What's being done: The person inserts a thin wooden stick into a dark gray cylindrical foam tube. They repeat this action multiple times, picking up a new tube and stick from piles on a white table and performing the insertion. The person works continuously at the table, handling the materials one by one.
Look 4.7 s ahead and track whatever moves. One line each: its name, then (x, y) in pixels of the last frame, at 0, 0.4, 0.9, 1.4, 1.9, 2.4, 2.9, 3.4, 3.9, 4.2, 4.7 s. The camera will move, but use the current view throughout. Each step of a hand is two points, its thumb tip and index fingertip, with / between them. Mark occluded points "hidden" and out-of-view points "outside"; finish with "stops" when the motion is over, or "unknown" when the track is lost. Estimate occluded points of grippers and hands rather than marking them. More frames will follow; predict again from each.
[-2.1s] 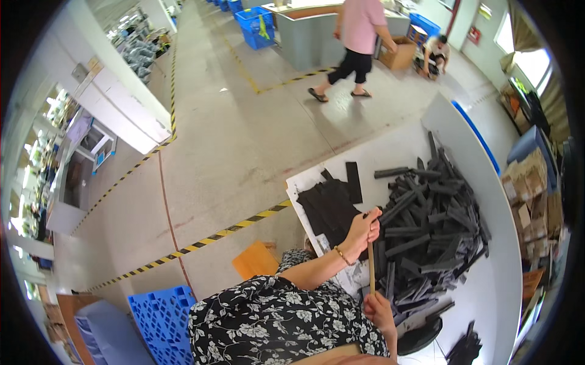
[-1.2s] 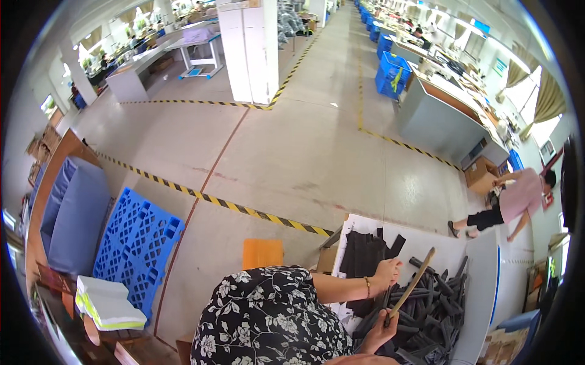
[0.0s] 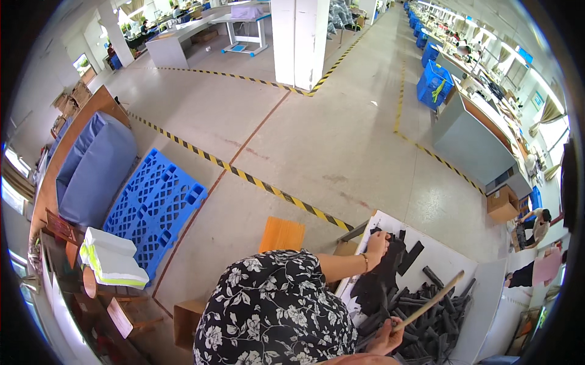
thin wooden stick: (430, 301) (446, 313) (452, 317) outside (379, 318) (386, 310) (376, 302) (376, 314) stops
dark gray fabric tube: (388, 272) (399, 313) (403, 322) hidden hidden hidden hidden hidden hidden hidden hidden
dark gray fabric tube: hidden hidden hidden hidden (392, 283) (392, 303) (389, 288) (394, 293) (391, 297) (402, 300) (409, 295)
left hand: (395, 240)/(397, 245) (408, 308)/(408, 307) (394, 323)/(391, 322) (376, 286)/(376, 286) (389, 283)/(392, 283) (381, 319)/(386, 318) (404, 275)/(403, 282) (416, 255)/(418, 270) (408, 286)/(406, 293) (412, 298)/(405, 301) (419, 289)/(417, 293)
right hand: (390, 320)/(392, 320) (418, 321)/(423, 316) (413, 325)/(426, 320) outside (366, 347)/(368, 344) (376, 326)/(381, 322) (365, 318)/(366, 315) (357, 338)/(349, 336) (350, 338)/(343, 337) (355, 335)/(355, 334) (354, 340)/(346, 338)

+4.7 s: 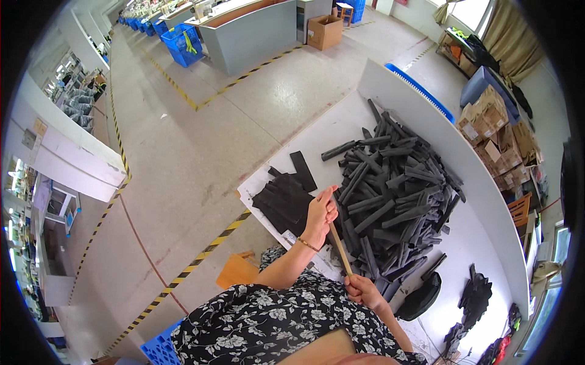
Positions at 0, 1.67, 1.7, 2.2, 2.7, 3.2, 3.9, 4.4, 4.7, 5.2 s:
thin wooden stick: (339, 245) (345, 264) (328, 284) (345, 195) (365, 187) (406, 188) (442, 198) (438, 231) (381, 231) (357, 233)
dark gray fabric tube: (331, 203) (314, 182) (301, 167) (334, 204) (339, 211) (370, 209) (411, 212) hidden hidden hidden
left hand: (330, 189)/(335, 190) (304, 158)/(312, 168) (290, 147)/(296, 155) (330, 172)/(336, 179) (326, 165)/(336, 172) (358, 227)/(357, 229) (366, 249)/(368, 251) (306, 196)/(307, 195) (303, 194)/(308, 191) (311, 198)/(315, 192)
right hand: (352, 277)/(347, 283) (365, 298)/(361, 301) (363, 304)/(360, 305) (345, 232)/(344, 233) (350, 225)/(348, 226) (377, 218)/(378, 217) (413, 226)/(412, 225) (424, 266)/(427, 262) (389, 266)/(389, 262) (370, 268)/(370, 263)

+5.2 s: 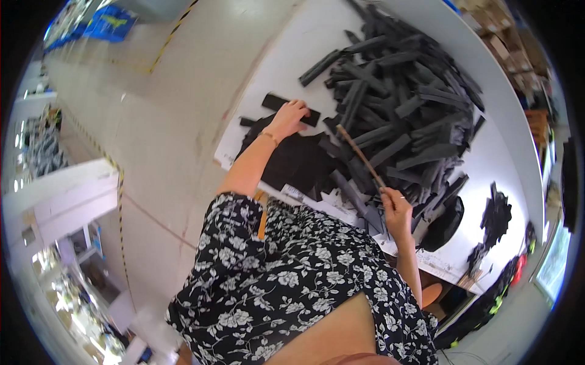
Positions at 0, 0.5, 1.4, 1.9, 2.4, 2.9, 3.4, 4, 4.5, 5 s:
thin wooden stick: (362, 158) (376, 162) (384, 168) (393, 151) (388, 129) (386, 132) (359, 155) (414, 105) (485, 107) (429, 87)
dark gray fabric tube: (292, 109) (323, 118) (359, 147) (413, 169) (403, 151) (398, 135) (367, 114) (378, 131) (425, 134) (395, 133)
left hand: (302, 125)/(304, 117) (310, 110)/(307, 107) (349, 137)/(351, 133) (413, 171)/(427, 141) (396, 123)/(397, 130) (397, 126)/(398, 127) (370, 78)/(370, 87) (352, 81)/(360, 93) (384, 165)/(378, 178) (386, 121)/(386, 124)
right hand: (384, 196)/(383, 190) (392, 200)/(393, 190) (408, 199)/(408, 190) (392, 182)/(391, 172) (377, 170)/(377, 164) (372, 177)/(382, 171) (355, 191)/(353, 190) (385, 139)/(384, 138) (456, 121)/(449, 123) (406, 123)/(406, 121)

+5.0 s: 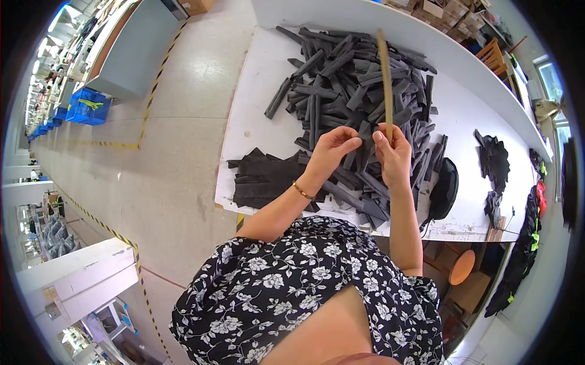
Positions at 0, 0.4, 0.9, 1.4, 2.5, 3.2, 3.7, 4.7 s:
thin wooden stick: (388, 87) (401, 94) (376, 113) (330, 177) (337, 118) (357, 163) (336, 173) (325, 204)
dark gray fabric tube: hidden hidden (285, 179) (291, 165) (316, 171) (308, 163) (313, 160) (279, 151)
left hand: (357, 138)/(358, 140) (365, 166)/(365, 172) (287, 177)/(287, 175) (292, 156)/(291, 154) (323, 165)/(322, 155) (310, 158)/(308, 156) (327, 169)/(327, 163) (239, 107)/(251, 111)
right hand: (377, 132)/(377, 129) (381, 135)/(383, 134) (388, 150)/(388, 149) (363, 195)/(363, 189) (334, 165)/(341, 159) (395, 183)/(391, 190) (371, 189)/(368, 182) (354, 232)/(352, 235)

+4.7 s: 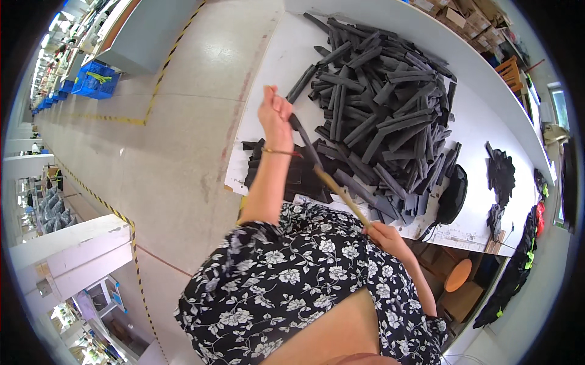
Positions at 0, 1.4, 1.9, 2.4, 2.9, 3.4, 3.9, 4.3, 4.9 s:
thin wooden stick: (343, 196) (376, 114) (428, 94) (382, 105) (389, 108) (372, 112) (381, 110) (397, 105) (415, 111)
dark gray fabric tube: (303, 137) (370, 167) (418, 169) (373, 171) (380, 176) (374, 163) (372, 182) (372, 183) (382, 162)
left hand: (265, 87)/(277, 92) (374, 162)/(372, 166) (366, 156)/(369, 164) (371, 152)/(369, 147) (357, 123)/(364, 126) (371, 148)/(372, 147) (371, 149)/(366, 144) (373, 156)/(373, 157) (377, 176)/(375, 181)
right hand: (370, 227)/(367, 230) (380, 150)/(380, 149) (428, 145)/(429, 143) (383, 155)/(386, 150) (388, 161)/(387, 157) (386, 162)/(386, 157) (377, 163)/(380, 160) (387, 155)/(391, 153) (393, 150)/(402, 145)

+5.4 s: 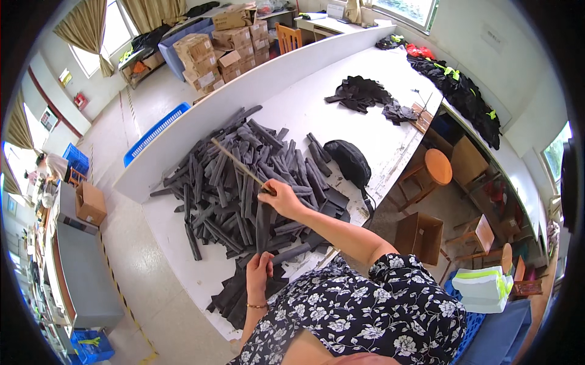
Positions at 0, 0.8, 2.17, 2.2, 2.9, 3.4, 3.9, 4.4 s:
thin wooden stick: (240, 165) (244, 231) (218, 263) (218, 263) (271, 266) (210, 218) (238, 106) (219, 180)
dark gray fabric tube: hidden (248, 280) (224, 261) (224, 261) (224, 263) (238, 236) (240, 178) (255, 229)
left hand: (266, 251)/(272, 256) (251, 278)/(245, 278) (208, 264)/(215, 256) (207, 264)/(214, 256) (171, 269)/(180, 261) (217, 240)/(215, 233) (288, 259)/(292, 265) (235, 228)/(236, 225)
right hand: (260, 197)/(266, 191) (276, 233)/(272, 228) (250, 267)/(246, 264) (251, 267)/(247, 264) (314, 264)/(311, 265) (240, 237)/(246, 237) (243, 138)/(247, 148) (241, 216)/(244, 213)

